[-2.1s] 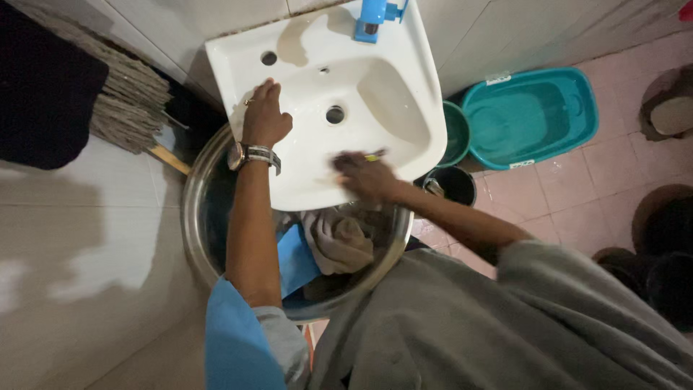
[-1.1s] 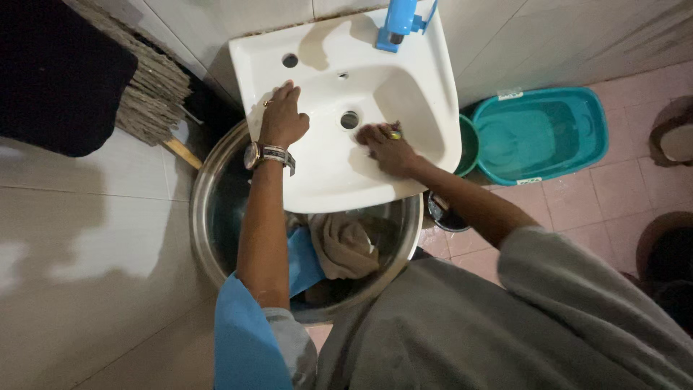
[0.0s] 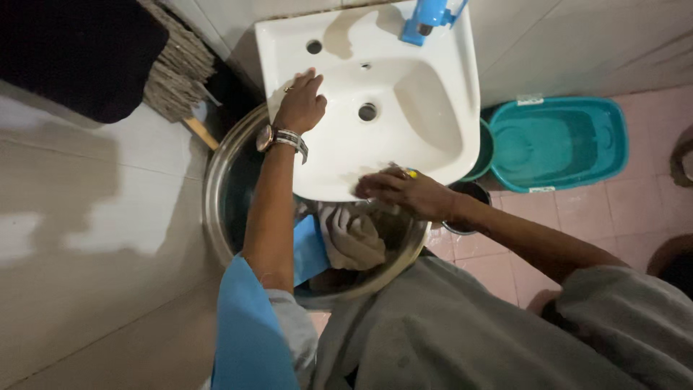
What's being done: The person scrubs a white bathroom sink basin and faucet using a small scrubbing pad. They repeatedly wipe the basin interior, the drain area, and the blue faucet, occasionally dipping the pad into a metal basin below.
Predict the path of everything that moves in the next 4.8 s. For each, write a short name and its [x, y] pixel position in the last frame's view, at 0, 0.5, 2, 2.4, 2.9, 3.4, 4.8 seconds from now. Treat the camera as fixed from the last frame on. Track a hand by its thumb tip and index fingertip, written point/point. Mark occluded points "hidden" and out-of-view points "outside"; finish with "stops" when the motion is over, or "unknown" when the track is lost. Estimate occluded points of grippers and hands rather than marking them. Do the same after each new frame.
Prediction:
dark purple scrubbing pad: [376, 184] [294, 165] [284, 54] [281, 43] [285, 27] [343, 26] [458, 56]
left hand: [322, 96]/[319, 75] [292, 95]/[292, 77] [293, 116]/[284, 86] [298, 117]/[283, 90] [300, 121]/[287, 92] [301, 122]/[286, 89] [382, 102]/[381, 49]
right hand: [387, 212]/[361, 198] [307, 198]/[276, 179] [288, 81]/[269, 59] [294, 70]/[272, 50] [288, 60]/[275, 30] [324, 63]/[329, 52] [444, 92]/[453, 53]

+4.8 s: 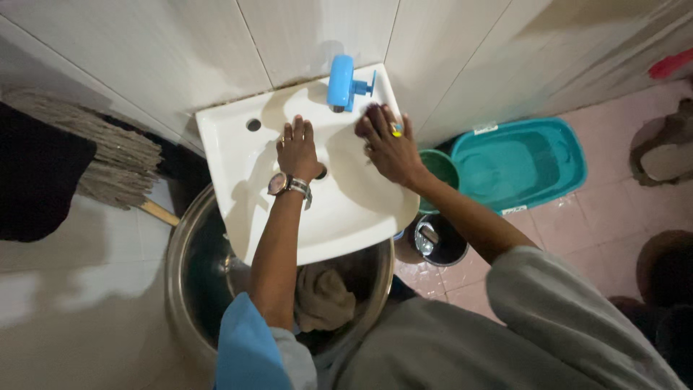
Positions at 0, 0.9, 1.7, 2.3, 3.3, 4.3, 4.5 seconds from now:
dark purple scrubbing pad: [371, 119] [347, 121] [330, 73] [331, 92] [331, 91] [333, 78] [341, 92]
right hand: [367, 150]/[367, 117] [354, 146]/[341, 123] [339, 102]/[324, 81] [343, 95]/[322, 89] [336, 96]/[334, 89] [339, 98]/[330, 77] [339, 111]/[337, 93]

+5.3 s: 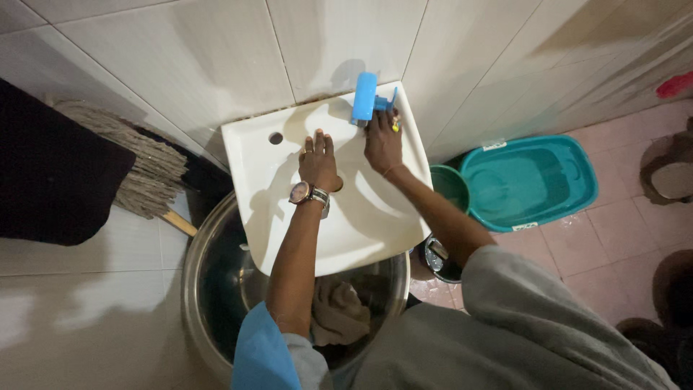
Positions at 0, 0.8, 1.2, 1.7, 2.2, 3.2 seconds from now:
dark purple scrubbing pad: [383, 115] [354, 123] [378, 119] [365, 84] [389, 89] [341, 116]
right hand: [370, 128]/[373, 109] [358, 129]/[354, 107] [382, 123]/[372, 106] [367, 97]/[353, 79] [392, 98]/[379, 87] [346, 141]/[334, 126]

